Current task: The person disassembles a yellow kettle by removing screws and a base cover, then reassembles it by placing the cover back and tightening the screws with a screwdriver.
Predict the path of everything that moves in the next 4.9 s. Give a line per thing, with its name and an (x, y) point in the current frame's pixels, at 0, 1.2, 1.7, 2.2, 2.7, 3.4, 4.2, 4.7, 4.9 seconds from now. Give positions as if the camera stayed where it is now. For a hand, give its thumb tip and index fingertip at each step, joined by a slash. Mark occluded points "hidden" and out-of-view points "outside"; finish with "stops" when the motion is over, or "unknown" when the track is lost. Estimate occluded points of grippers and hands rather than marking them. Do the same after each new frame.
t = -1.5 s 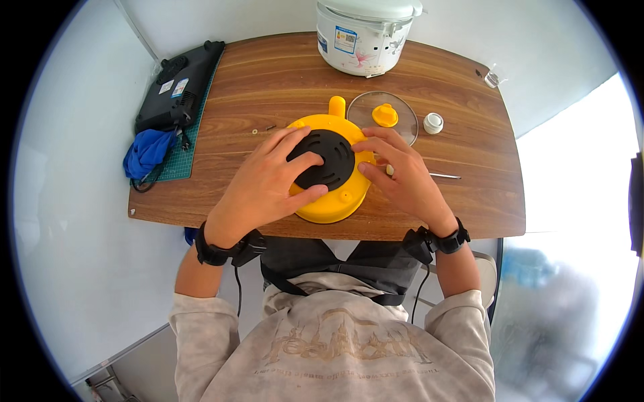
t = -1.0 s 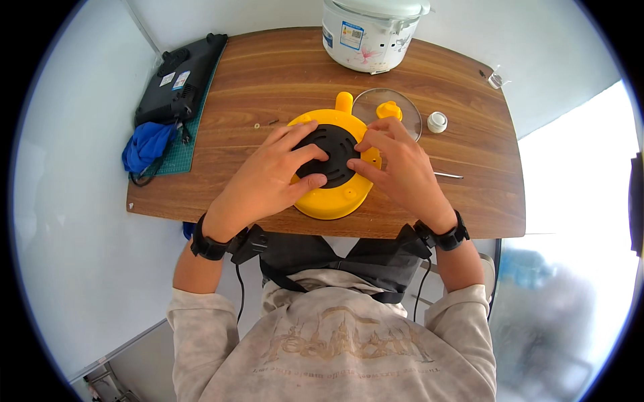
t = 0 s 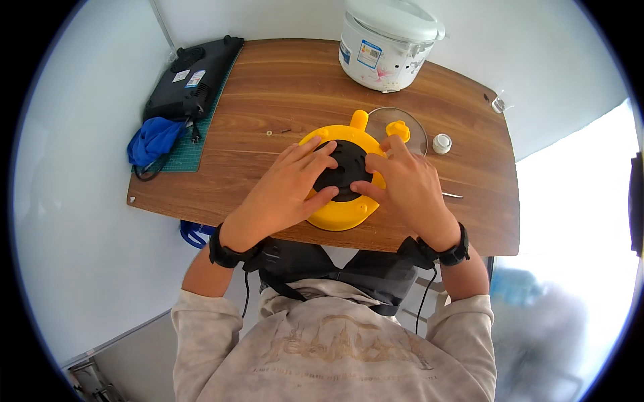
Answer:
small metal washer: (269, 133) hidden (303, 141) (338, 184) (345, 169) (340, 169) stops
thin dark screw: (286, 131) (286, 131) (286, 131) (286, 131) (286, 131) (286, 131) (286, 131) (304, 144) (314, 151)
left hand: (331, 192)/(336, 161) (265, 134)/(261, 137) (301, 140)/(297, 146) (332, 182)/(332, 185) (302, 161)/(314, 166) (296, 169)/(309, 173) (272, 137)/(271, 130) (278, 131)/(278, 130) (282, 128)/(283, 124)
right hand: (359, 189)/(373, 171) (382, 183)/(395, 160) (388, 177)/(390, 155) (340, 193)/(347, 183) (352, 176)/(352, 167) (347, 172)/(350, 165) (392, 177)/(388, 166) (438, 190)/(437, 183) (431, 192)/(433, 182)

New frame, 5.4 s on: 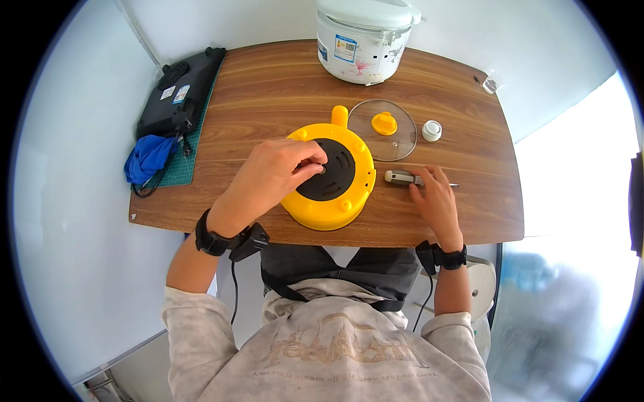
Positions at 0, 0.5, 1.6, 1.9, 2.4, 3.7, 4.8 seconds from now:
gray-handled screwdriver: (409, 179) (409, 179) (453, 133) (387, 110) (355, 107) (362, 110) (343, 116)
left hand: (318, 168)/(320, 160) (318, 172)/(319, 166) (309, 179)/(317, 170) (309, 177)/(316, 168) (306, 177)/(313, 169) (316, 170)/(315, 163) (315, 171)/(316, 159)
right hand: (415, 187)/(414, 171) (416, 188)/(415, 172) (437, 161)/(449, 139) (371, 132)/(386, 94) (341, 132)/(353, 94) (346, 134)/(356, 83) (325, 141)/(348, 105)

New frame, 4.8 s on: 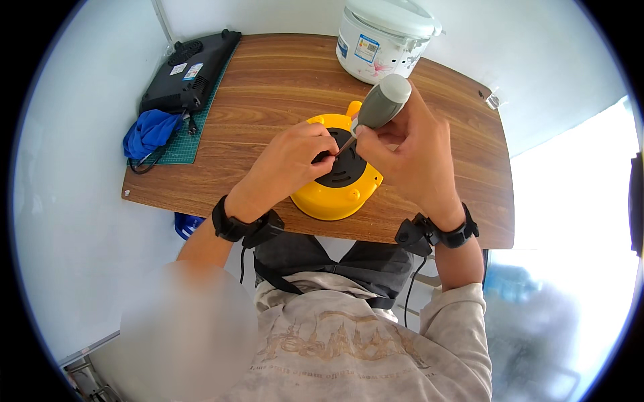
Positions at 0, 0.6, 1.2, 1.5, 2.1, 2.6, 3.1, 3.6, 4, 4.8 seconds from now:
gray-handled screwdriver: (377, 109) (382, 125) (380, 110) (380, 107) (363, 109) (365, 107) (361, 118) (407, 103) (433, 117) (405, 166)
left hand: (329, 161)/(331, 150) (328, 162)/(328, 153) (327, 159)/(328, 153) (326, 159)/(327, 153) (328, 156)/(329, 150) (324, 152)/(331, 149) (318, 150)/(331, 146) (317, 152)/(331, 145) (303, 144)/(308, 123) (304, 209)/(310, 133)
right hand: (353, 131)/(379, 100) (356, 146)/(377, 112) (360, 133)/(375, 104) (356, 132)/(371, 101) (344, 133)/(364, 97) (345, 133)/(368, 91) (344, 144)/(363, 103) (377, 121)/(393, 90) (409, 130)/(419, 114) (386, 184)/(380, 143)

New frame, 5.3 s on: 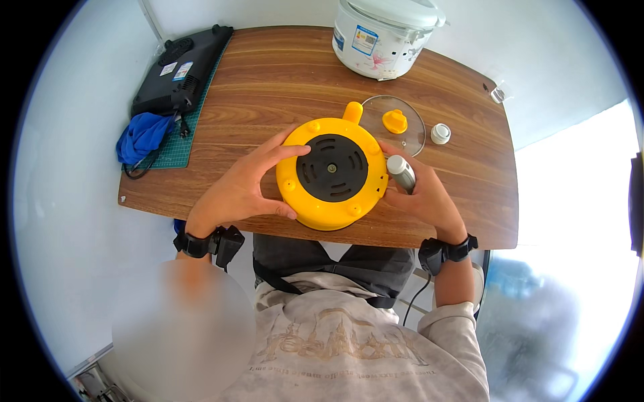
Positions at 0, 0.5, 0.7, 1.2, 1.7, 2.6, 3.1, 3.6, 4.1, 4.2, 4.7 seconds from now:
gray-handled screwdriver: (402, 175) (400, 178) (401, 176) (417, 167) (413, 167) (459, 149) (391, 110) (369, 109) (365, 114) (368, 115) (369, 118)
left hand: (297, 223)/(308, 152) (298, 227)/(303, 150) (298, 211)/(301, 146) (311, 183)/(325, 173) (313, 180)/(329, 169) (317, 176)/(332, 160) (319, 177)/(326, 161) stops
right hand: (385, 192)/(379, 145) (384, 195)/(378, 146) (385, 191)/(380, 144) (395, 177)/(402, 150) (393, 180)/(398, 151) (421, 158)/(433, 123) (360, 130)/(384, 83) (334, 132)/(377, 82) (339, 142)/(363, 78) (340, 142)/(366, 80) (338, 144)/(371, 93)

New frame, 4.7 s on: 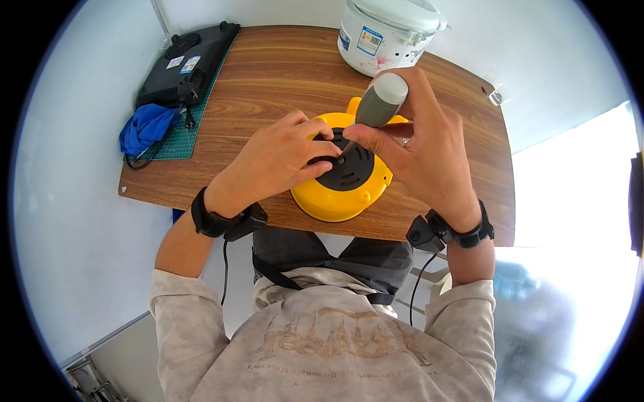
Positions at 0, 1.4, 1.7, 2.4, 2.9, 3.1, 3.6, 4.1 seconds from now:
gray-handled screwdriver: (376, 108) (363, 128) (365, 123) (358, 118) (353, 116) (349, 119) (354, 110) (351, 112)
left hand: (326, 168)/(329, 155) (325, 167)/(333, 156) (324, 167)/(332, 153) (334, 162)/(339, 142) (351, 158)/(341, 144) (354, 154)/(345, 147) (346, 159)/(341, 149) (344, 152)/(342, 147)
right hand: (346, 131)/(379, 85) (359, 138)/(349, 86) (365, 140)/(362, 92) (327, 88)/(367, 70) (346, 124)/(334, 92) (360, 128)/(352, 97) (324, 108)/(375, 96) (335, 138)/(339, 86)

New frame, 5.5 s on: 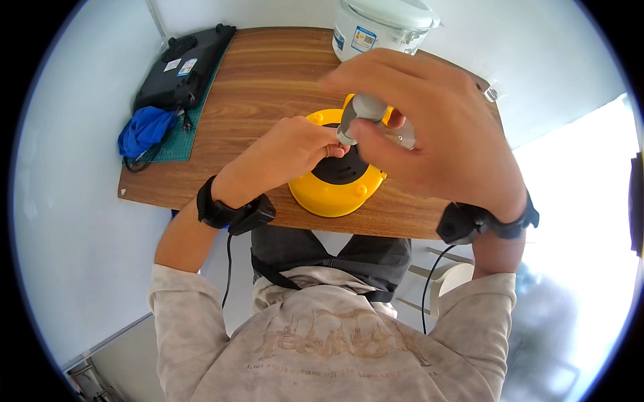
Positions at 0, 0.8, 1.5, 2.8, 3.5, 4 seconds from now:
gray-handled screwdriver: (359, 118) (349, 104) (338, 116) (333, 108) (347, 104) (352, 102)
left hand: (339, 151)/(336, 146) (338, 155)/(336, 148) (341, 152)/(332, 149) (341, 153)/(349, 144) (343, 157)/(341, 149) (343, 151)/(337, 148)
right hand: (334, 136)/(346, 91) (348, 115)/(350, 78) (336, 129)/(338, 91) (312, 132)/(349, 94) (325, 112)/(369, 92) (346, 115)/(369, 90)

